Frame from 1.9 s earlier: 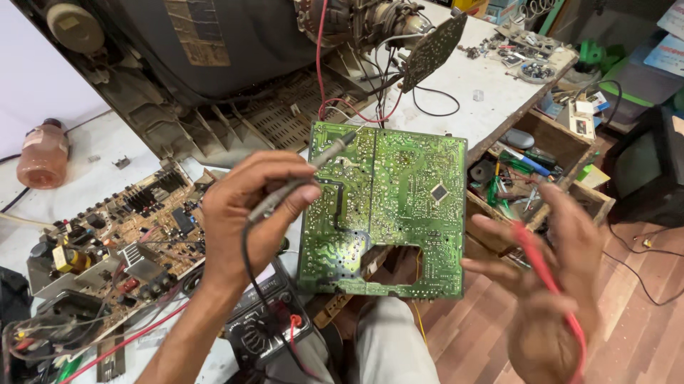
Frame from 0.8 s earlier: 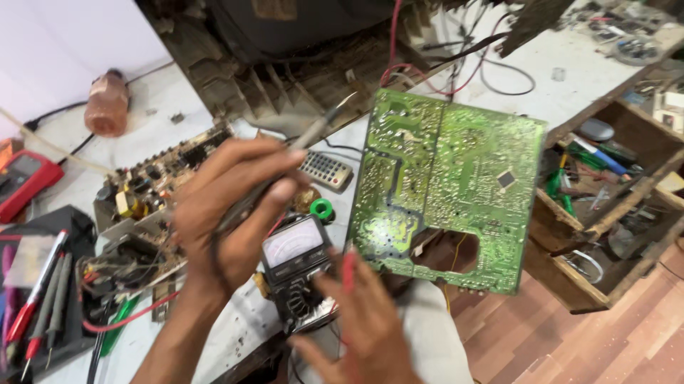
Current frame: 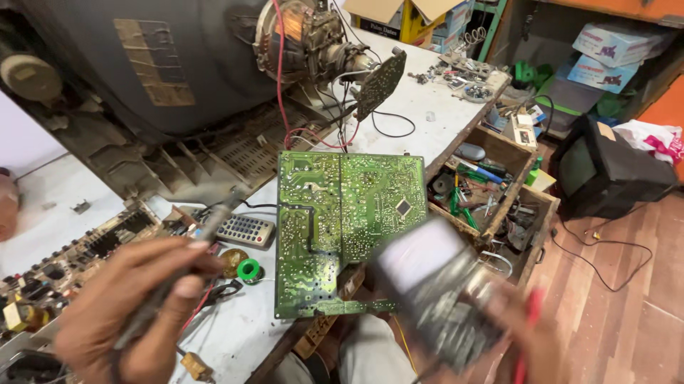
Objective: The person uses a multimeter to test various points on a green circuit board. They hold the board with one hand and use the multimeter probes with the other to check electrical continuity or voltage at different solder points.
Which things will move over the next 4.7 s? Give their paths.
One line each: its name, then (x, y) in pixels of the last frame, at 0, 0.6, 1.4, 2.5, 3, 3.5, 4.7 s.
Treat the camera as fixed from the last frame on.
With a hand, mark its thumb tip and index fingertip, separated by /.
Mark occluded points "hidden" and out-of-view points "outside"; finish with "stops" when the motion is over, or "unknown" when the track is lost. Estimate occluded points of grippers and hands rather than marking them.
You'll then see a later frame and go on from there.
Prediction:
black analog multimeter: (440, 290) (437, 134) (418, 142) stops
grey test probe with black lead: (182, 259) (301, 216) (331, 223) (296, 198) (295, 193) (291, 194) (298, 203)
red test probe with red lead: (530, 325) (470, 139) (392, 229) (385, 220) (375, 229) (373, 232) (370, 232)
left hand: (195, 273)/(200, 252) (313, 224)/(313, 204) (340, 232)/(342, 216) (318, 202)/(318, 193) (316, 198)/(316, 189) (305, 195)/(302, 196) (311, 207)/(312, 206)
right hand: (427, 326)/(473, 279) (430, 166)/(458, 123) (397, 226)/(384, 205) (380, 221)/(375, 210) (369, 228)/(363, 216) (370, 232)/(360, 220) (365, 231)/(357, 219)

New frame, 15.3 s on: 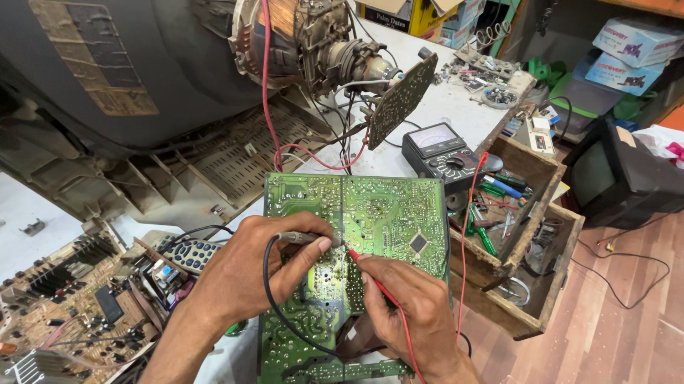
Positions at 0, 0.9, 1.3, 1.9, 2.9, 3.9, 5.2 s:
grey test probe with black lead: (308, 239) (308, 238) (309, 239) (310, 239) (309, 233) (313, 228) (317, 227)
left hand: (328, 247)/(328, 241) (329, 246)/(327, 241) (329, 247)/(328, 241) (329, 247)/(327, 242) (327, 243)/(325, 233) (324, 237)/(325, 226) (330, 236)/(329, 226)

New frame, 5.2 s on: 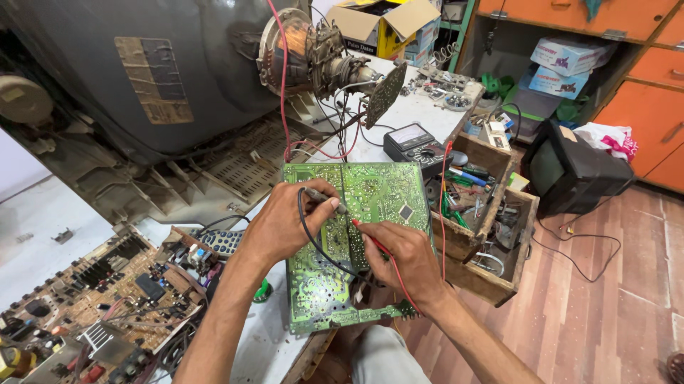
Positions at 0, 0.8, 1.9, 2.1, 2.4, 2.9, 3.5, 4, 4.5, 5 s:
black analog multimeter: (416, 147) (407, 140) (395, 125) (408, 118) (416, 125) (414, 131) stops
red test probe with red lead: (372, 239) (433, 123) (424, 112) (438, 107) (455, 116) (461, 118) (540, 156) (390, 226) (384, 235) (395, 252)
right hand: (365, 239)/(360, 226) (400, 157)/(432, 136) (379, 141)/(413, 124) (388, 133)/(437, 97) (387, 143)/(452, 102) (383, 154)/(455, 106) (506, 140)/(539, 128) (405, 230)/(384, 209) (392, 237)/(374, 219) (387, 251)/(383, 236)

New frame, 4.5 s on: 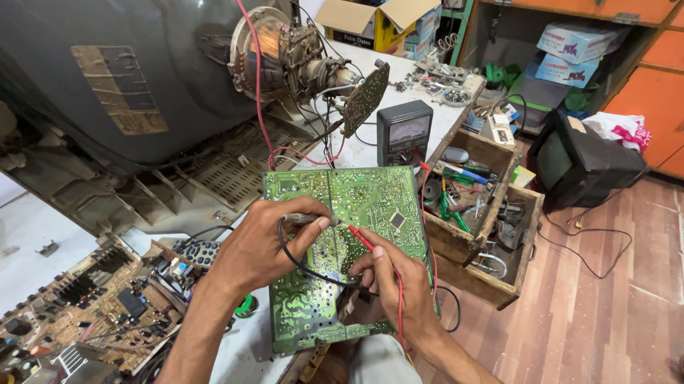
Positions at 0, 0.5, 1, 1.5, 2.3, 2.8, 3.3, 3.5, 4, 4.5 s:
grey test probe with black lead: (309, 219) (293, 222) (294, 250) (298, 260) (302, 264) stops
red test probe with red lead: (370, 246) (381, 264) (388, 277) (384, 287) stops
left hand: (327, 224)/(326, 217) (310, 230)/(311, 219) (301, 258)/(313, 243) (300, 272)/(316, 256) (304, 277)/(322, 262) stops
right hand: (377, 249)/(360, 228) (373, 263)/(368, 247) (381, 274)/(376, 263) (379, 283)/(372, 274) (374, 285)/(369, 277) (372, 284)/(366, 274) stops

